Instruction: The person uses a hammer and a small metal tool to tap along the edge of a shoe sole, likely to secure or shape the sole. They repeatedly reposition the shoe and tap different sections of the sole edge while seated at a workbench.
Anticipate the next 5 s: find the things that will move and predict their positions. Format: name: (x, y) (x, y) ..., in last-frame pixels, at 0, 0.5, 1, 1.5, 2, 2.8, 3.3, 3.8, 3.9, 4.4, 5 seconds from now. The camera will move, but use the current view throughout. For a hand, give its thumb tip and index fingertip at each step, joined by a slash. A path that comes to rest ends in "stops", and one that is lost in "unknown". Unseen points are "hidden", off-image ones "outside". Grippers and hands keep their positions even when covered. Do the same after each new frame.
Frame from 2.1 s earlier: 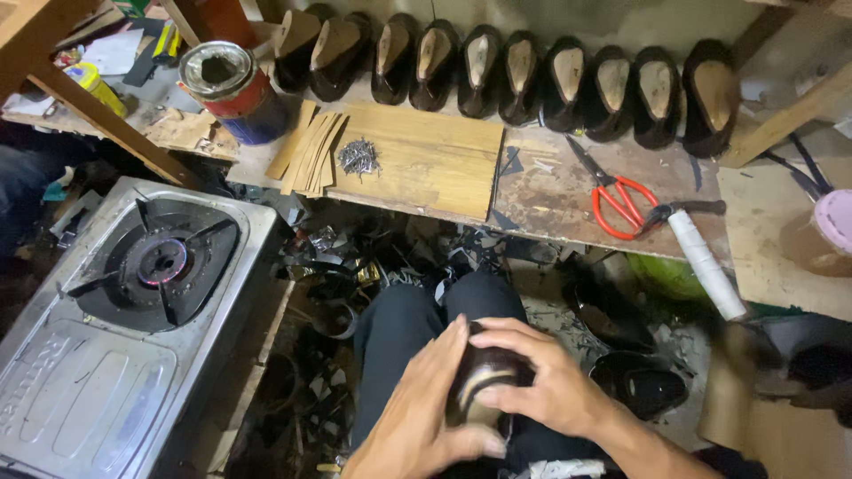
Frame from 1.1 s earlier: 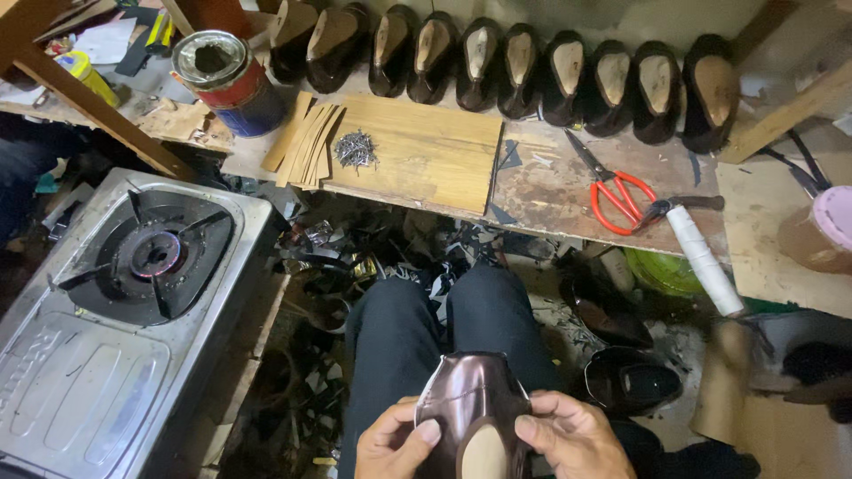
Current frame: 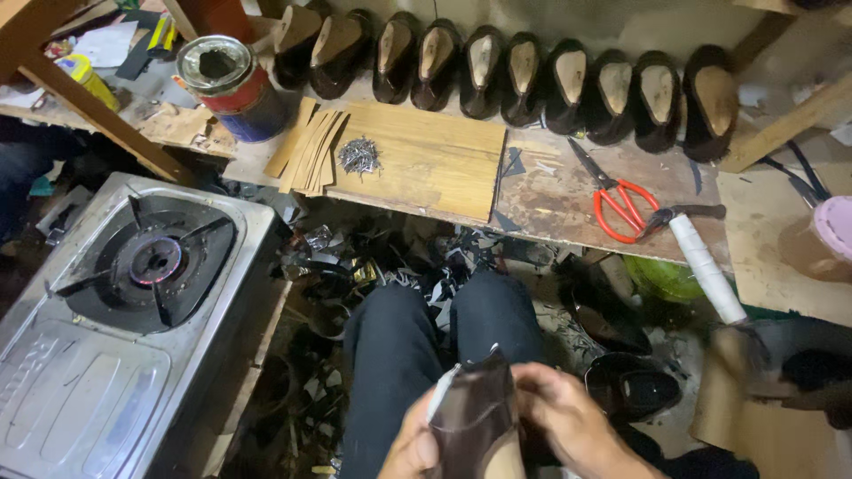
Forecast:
dark brown shoe on a last with tan insole: (475, 423) (450, 353) (446, 363) (441, 356) (446, 358) (450, 354) (436, 349) (445, 327) (441, 328) (460, 328) (467, 333)
metal pincers with white wrapped handles: hidden outside (538, 371) (529, 354) (573, 355) (556, 374) (575, 376) (453, 411) (447, 410) (472, 421) (484, 418)
left hand: (432, 440)/(475, 394) (502, 383)/(491, 343) (500, 380)/(489, 362) (494, 369)/(486, 343) (496, 380)/(493, 347) (496, 377)/(489, 350) (537, 328)/(516, 302) (399, 383)/(380, 345) (401, 385)/(383, 347) (417, 403)/(411, 377) (421, 408)/(418, 381)
right hand: (517, 407)/(502, 394) (546, 471)/(536, 443) (546, 375)/(536, 377) (529, 359)/(526, 362) (565, 362)/(555, 364) (562, 364)/(546, 364) (561, 371)/(548, 357) (453, 420)/(443, 420) (449, 419)/(437, 415) (471, 433)/(460, 414) (498, 444)/(481, 388)

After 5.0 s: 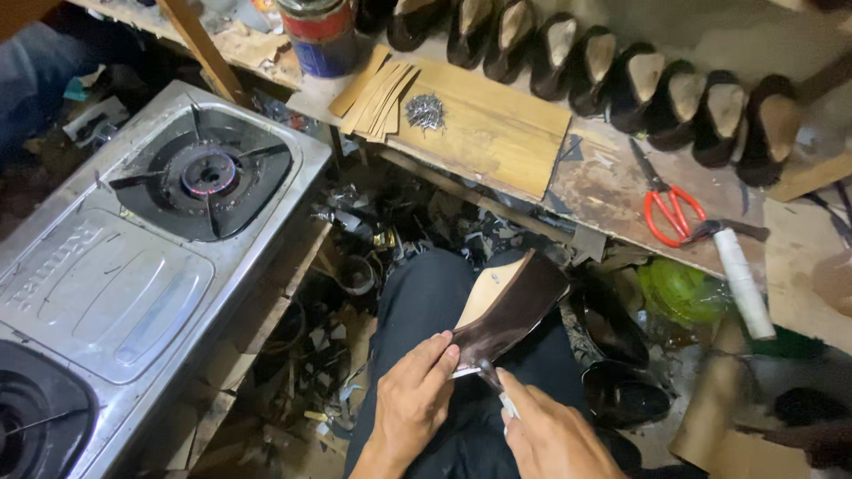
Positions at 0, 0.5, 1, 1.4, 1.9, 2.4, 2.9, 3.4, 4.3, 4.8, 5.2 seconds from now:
dark brown shoe on a last with tan insole: (507, 310) (493, 303) (505, 314) (505, 313) (503, 309) (488, 297) (495, 297) (505, 294) (500, 291) (503, 293) (499, 286)
metal pincers with white wrapped handles: (503, 395) (489, 389) (522, 393) (503, 400) (490, 387) (473, 361) (487, 384) (499, 361) (491, 353) (480, 354) (478, 354)
left hand: (448, 373)/(454, 346) (435, 352)/(432, 329) (445, 375)/(452, 350) (444, 372)/(449, 344) (444, 367)/(445, 341) (430, 342)/(428, 315) (451, 337)/(452, 303) (456, 343)/(458, 311) (452, 323)/(453, 305) (452, 347)/(457, 307) (461, 326)/(461, 296)
right hand: (514, 421)/(504, 367) (490, 404)/(477, 387) (529, 411)/(512, 375) (511, 415)/(496, 389) (494, 401)/(487, 362) (474, 375)/(472, 355) (486, 396)/(472, 394) (501, 371)/(491, 337) (496, 368)/(497, 358) (519, 391)/(495, 337) (488, 382)/(485, 334)

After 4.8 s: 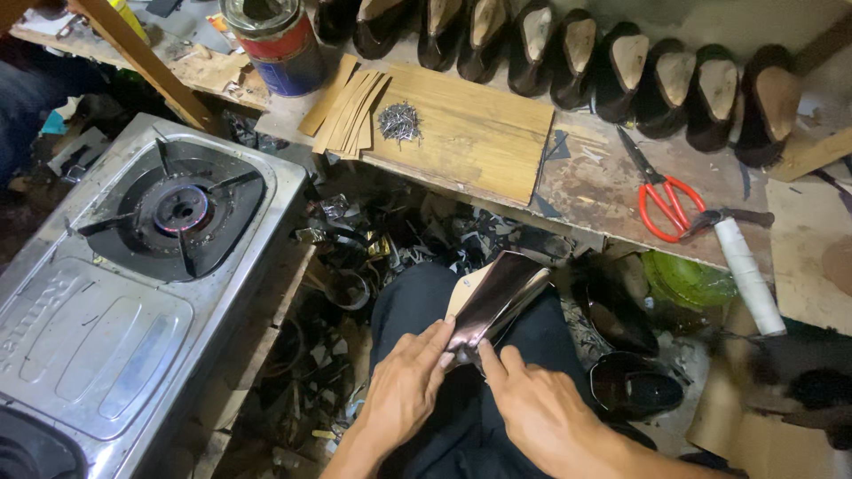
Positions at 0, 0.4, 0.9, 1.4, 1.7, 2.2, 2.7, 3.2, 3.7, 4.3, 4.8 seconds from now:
dark brown shoe on a last with tan insole: (495, 301) (491, 293) (493, 297) (492, 298) (497, 299) (494, 302) (487, 298) (473, 315) (506, 345) (478, 365) (476, 364)
metal pincers with white wrapped handles: (478, 363) (476, 363) (502, 377) (492, 360) (494, 362) (540, 378) (488, 356) (578, 321) (619, 389) (589, 390) (567, 391)
left hand: (446, 361)/(449, 318) (454, 338)/(453, 306) (455, 352)/(452, 312) (447, 340)/(450, 306) (460, 340)/(458, 313) (452, 343)/(448, 301) (446, 346)/(441, 289) (430, 351)/(438, 304) (408, 328)/(399, 285) (427, 350)/(438, 318) (436, 348)/(435, 273)
right hand: (520, 400)/(492, 345) (488, 392)/(481, 341) (508, 389)/(496, 376) (486, 364)/(484, 346) (512, 386)/(513, 374) (515, 367)/(510, 353) (485, 364)/(491, 359) (561, 331)/(559, 320) (565, 395)/(577, 353) (530, 429)/(535, 388) (527, 392)/(539, 351)

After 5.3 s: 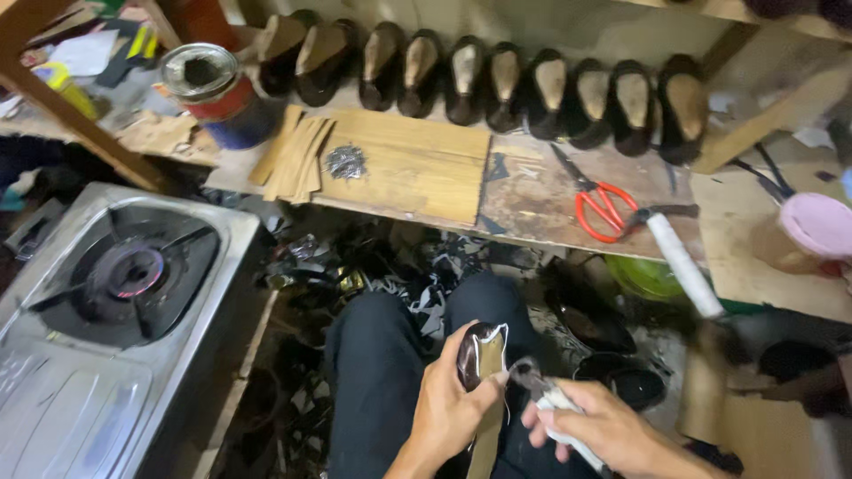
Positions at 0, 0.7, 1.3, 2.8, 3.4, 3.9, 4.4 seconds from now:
dark brown shoe on a last with tan insole: (483, 386) (504, 394) (500, 408) (514, 408) (506, 404) (499, 417) (506, 411)
metal pincers with white wrapped handles: (550, 402) (529, 354) (541, 386) (564, 404) (540, 388) (537, 389) (542, 378)
left hand: (500, 379)/(478, 329) (521, 382)/(496, 327) (500, 356)/(501, 326) (528, 379)/(510, 335) (507, 358)/(501, 329) (503, 357)/(508, 327) (520, 370)/(514, 337)
right hand: (547, 417)/(535, 423) (569, 387)/(537, 348) (536, 399)/(531, 366) (570, 421)/(556, 404) (548, 404)/(535, 355) (540, 400)/(537, 352) (572, 415)/(555, 358)

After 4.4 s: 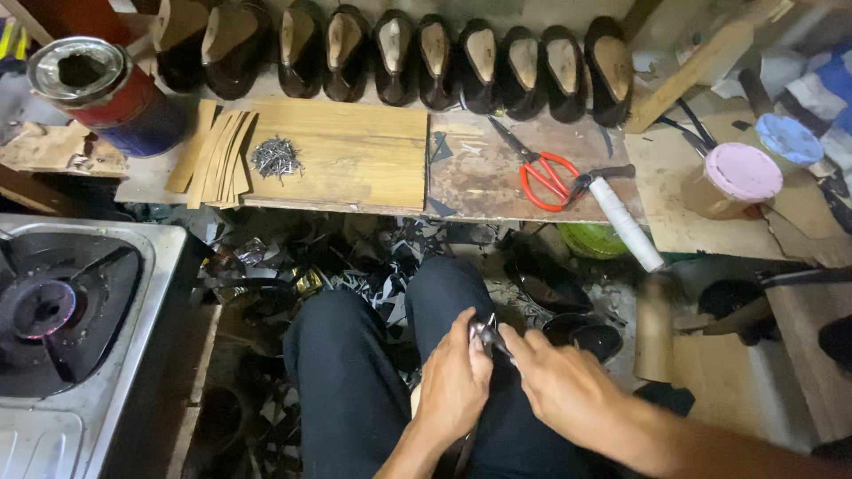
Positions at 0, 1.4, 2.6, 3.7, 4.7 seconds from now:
dark brown shoe on a last with tan insole: (469, 383) (468, 398) (452, 411) (433, 393) (438, 381)
metal pincers with white wrapped handles: (501, 346) (497, 367) (476, 397) (458, 459) (458, 459)
hammer with white wrapped handle: (619, 217) (619, 217) (619, 217) (619, 217) (539, 357)
left hand: (478, 342)/(470, 310) (470, 345)/(471, 313) (442, 384)/(446, 334) (401, 338)/(421, 323) (428, 333)/(430, 316)
right hand: (532, 376)/(512, 325) (503, 388)/(502, 351) (484, 416)/(485, 382) (514, 363)/(523, 332) (528, 359)/(529, 306)

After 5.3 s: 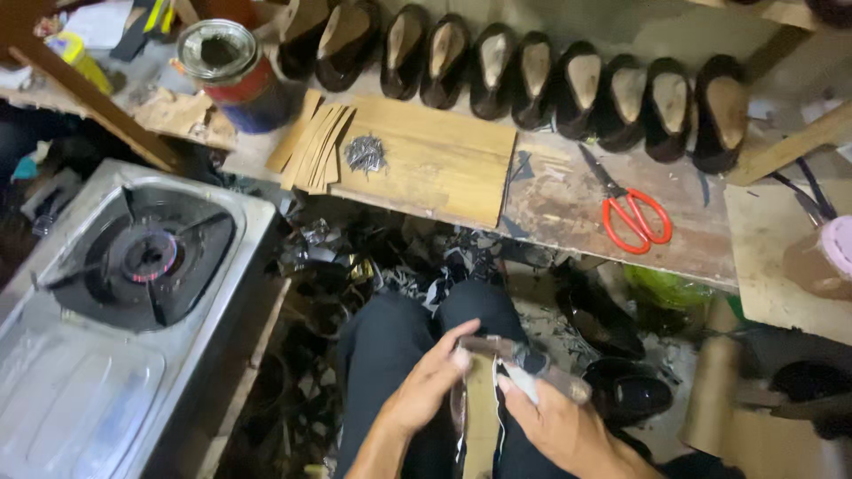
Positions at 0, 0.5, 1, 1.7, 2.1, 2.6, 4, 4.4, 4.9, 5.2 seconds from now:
dark brown shoe on a last with tan insole: (478, 410) (475, 397) (474, 392) (475, 395) (475, 396) (478, 394) (471, 400) (473, 388) (464, 400) (482, 413)
metal pincers with white wrapped handles: outside outside outside outside outside outside outside (507, 469) (536, 445) (555, 430)
hammer with white wrapped handle: (527, 381) (622, 435) (507, 366) (525, 420) (508, 378) (524, 347) (550, 338) (687, 238) (702, 259) (702, 259)
left hand: (460, 353)/(477, 328) (422, 315)/(480, 320) (422, 313)/(477, 315) (419, 313)/(480, 315) (423, 309)/(480, 311) (424, 308)/(479, 309) (434, 315)/(473, 313) (451, 319)/(473, 310) (440, 335)/(460, 324) (464, 358)/(473, 336)
right hand: (516, 393)/(508, 382) (598, 429)/(572, 401) (504, 376)/(502, 345) (511, 402)/(506, 373) (519, 401)/(512, 372) (517, 373)/(511, 355) (537, 365)/(547, 331) (676, 246)/(695, 213) (517, 437)/(494, 432) (549, 474)/(537, 475)

